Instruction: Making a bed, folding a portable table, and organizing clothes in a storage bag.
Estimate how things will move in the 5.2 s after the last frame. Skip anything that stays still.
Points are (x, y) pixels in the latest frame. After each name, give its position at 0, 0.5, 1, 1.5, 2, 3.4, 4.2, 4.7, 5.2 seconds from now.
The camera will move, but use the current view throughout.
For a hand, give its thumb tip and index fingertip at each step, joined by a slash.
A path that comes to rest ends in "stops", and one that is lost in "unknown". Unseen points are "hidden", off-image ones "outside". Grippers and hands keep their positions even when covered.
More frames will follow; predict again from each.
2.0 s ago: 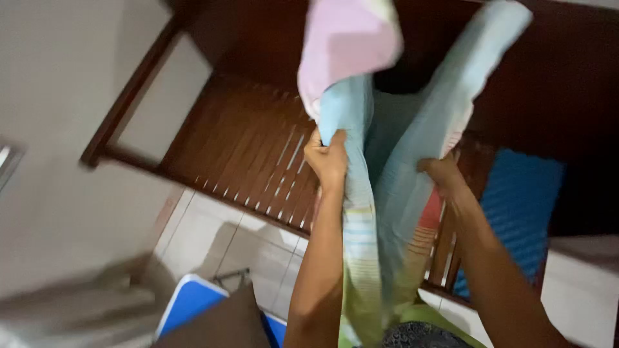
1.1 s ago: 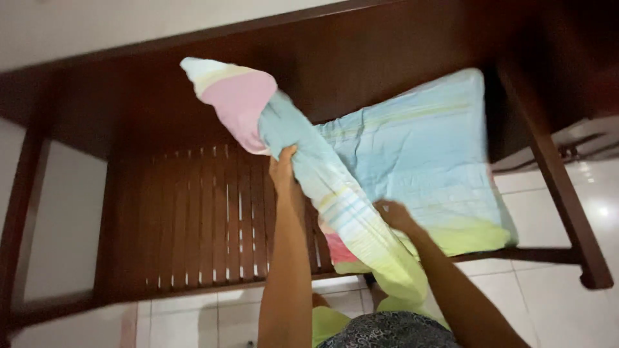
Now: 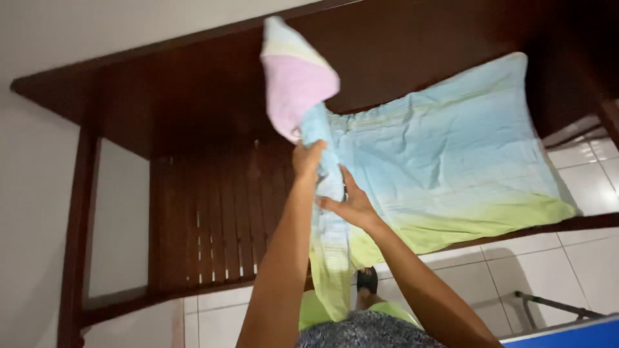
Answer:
pastel blue and green quilted mat: (372, 179) (323, 179) (303, 180) (299, 183) (299, 183) (342, 205) (351, 196) (338, 193) (359, 190)
left hand: (323, 143)/(311, 135) (259, 140)/(257, 145) (225, 217)/(241, 202) (226, 218)/(224, 199) (222, 250)/(227, 244) (243, 270)/(248, 264) (226, 263)/(222, 260) (230, 269)/(222, 272) (215, 269)/(200, 267)
right hand: (326, 196)/(340, 167) (289, 204)/(291, 179) (266, 178)/(272, 166) (231, 218)/(236, 203) (223, 252)/(231, 243) (271, 299)/(279, 298) (267, 283)/(268, 288) (270, 279)/(269, 281) (271, 271)/(268, 274)

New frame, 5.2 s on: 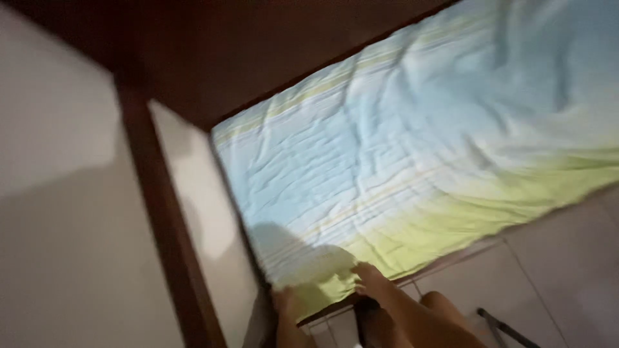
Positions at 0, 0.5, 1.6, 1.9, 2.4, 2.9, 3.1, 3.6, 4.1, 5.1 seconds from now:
left hand: (291, 283)/(269, 284) (402, 272)/(388, 255) outside outside outside outside outside outside outside outside
right hand: (357, 264)/(350, 266) (451, 249)/(435, 245) outside outside outside outside outside outside outside outside

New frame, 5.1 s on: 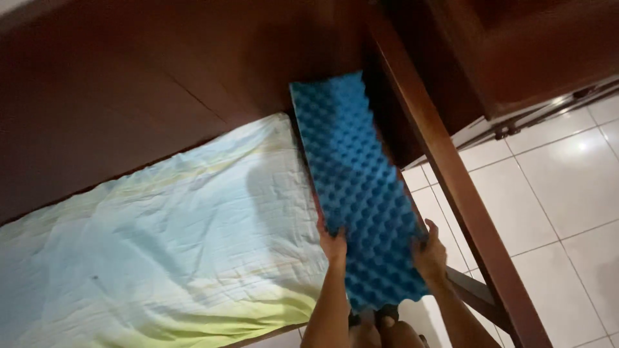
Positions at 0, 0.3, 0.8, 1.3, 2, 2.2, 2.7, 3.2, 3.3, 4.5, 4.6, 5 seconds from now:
blue egg-crate foam pad: (358, 189) (359, 196) (345, 200) stops
brown square cushion: outside outside outside outside outside outside outside outside outside outside outside (235, 328)
left hand: (341, 226)/(321, 213) (338, 231)/(325, 214) (351, 259)/(336, 242) outside outside outside outside outside outside outside outside outside
right hand: (414, 238)/(426, 220) (410, 229)/(408, 215) (372, 257)/(379, 236) outside/(308, 345) outside outside outside outside outside outside outside (284, 314)/(312, 292)

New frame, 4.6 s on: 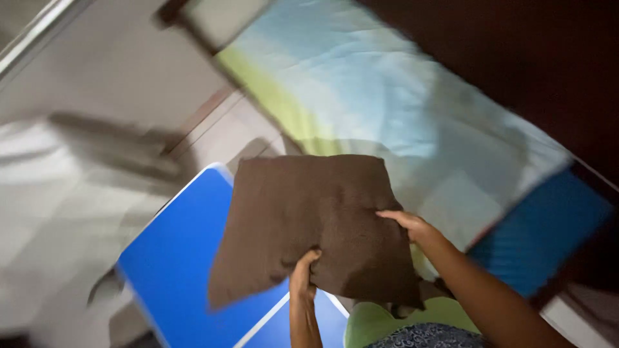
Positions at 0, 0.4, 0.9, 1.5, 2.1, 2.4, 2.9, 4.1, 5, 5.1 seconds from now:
pastel blue and green quilted mat: (392, 102) (392, 102) (392, 102) (392, 102) (392, 102) (392, 102) (392, 102) (359, 95) (359, 118) (359, 118)
blue egg-crate foam pad: (540, 234) (540, 234) (540, 234) (540, 234) (525, 254) (537, 251) (530, 237) (457, 187) (433, 195) (426, 183)
brown square cushion: (314, 227) (431, 207) (455, 177) (471, 192) stops
left hand: (320, 256)/(313, 255) (436, 222)/(423, 217) (462, 196)/(432, 183) (509, 280)/(500, 260) (490, 266)/(488, 247) (496, 267)/(483, 249) (505, 212)/(487, 190) (438, 193)/(433, 166) (426, 168)/(421, 137) (415, 157)/(417, 124)
right hand: (376, 211)/(378, 218) (507, 245)/(501, 255) (536, 219)/(549, 224) (515, 288)/(520, 295) (486, 299)/(492, 317) (514, 293)/(519, 290) (536, 286)/(536, 272) (453, 259)/(459, 266) (428, 234)/(437, 245) (417, 219)/(425, 226)

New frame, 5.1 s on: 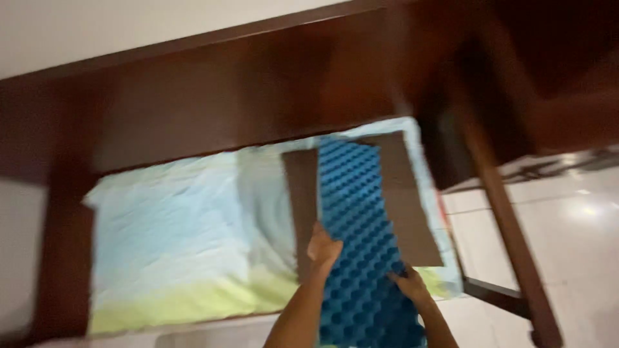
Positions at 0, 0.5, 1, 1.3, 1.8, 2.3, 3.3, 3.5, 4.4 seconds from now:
blue egg-crate foam pad: (363, 246) (268, 284) (205, 303) (136, 303) (68, 277) (78, 250) (107, 245) (107, 245) hidden
left hand: (335, 240)/(308, 216) (235, 288)/(205, 270) (170, 306)/(135, 300) (104, 305)/(68, 310) (40, 266)/(8, 265) (68, 269)/(56, 260) (117, 298)/(112, 281) (132, 314)/(137, 292) outside
right hand: (387, 272)/(394, 265) (304, 289)/(309, 263) (237, 297)/(243, 266) (165, 294)/(173, 263) (90, 261)/(99, 235) (106, 285)/(111, 261) (122, 297)/(144, 282) (138, 305)/(163, 298) outside

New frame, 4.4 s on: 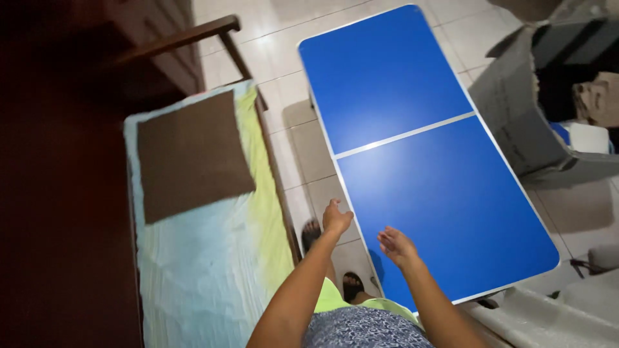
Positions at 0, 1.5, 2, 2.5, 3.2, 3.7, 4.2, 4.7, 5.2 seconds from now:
blue folding table: (411, 135) (421, 124) (448, 100) (475, 88) (537, 39) outside outside outside outside
left hand: (351, 213)/(338, 199) (347, 118)/(348, 121) (387, 80)/(384, 81) (452, 55)/(444, 54) (494, 13)/(495, 14) outside outside outside outside
right hand: (387, 229)/(386, 225) (376, 185)/(374, 188) (407, 166)/(406, 172) (464, 150)/(462, 158) (532, 104)/(527, 115) outside outside outside outside

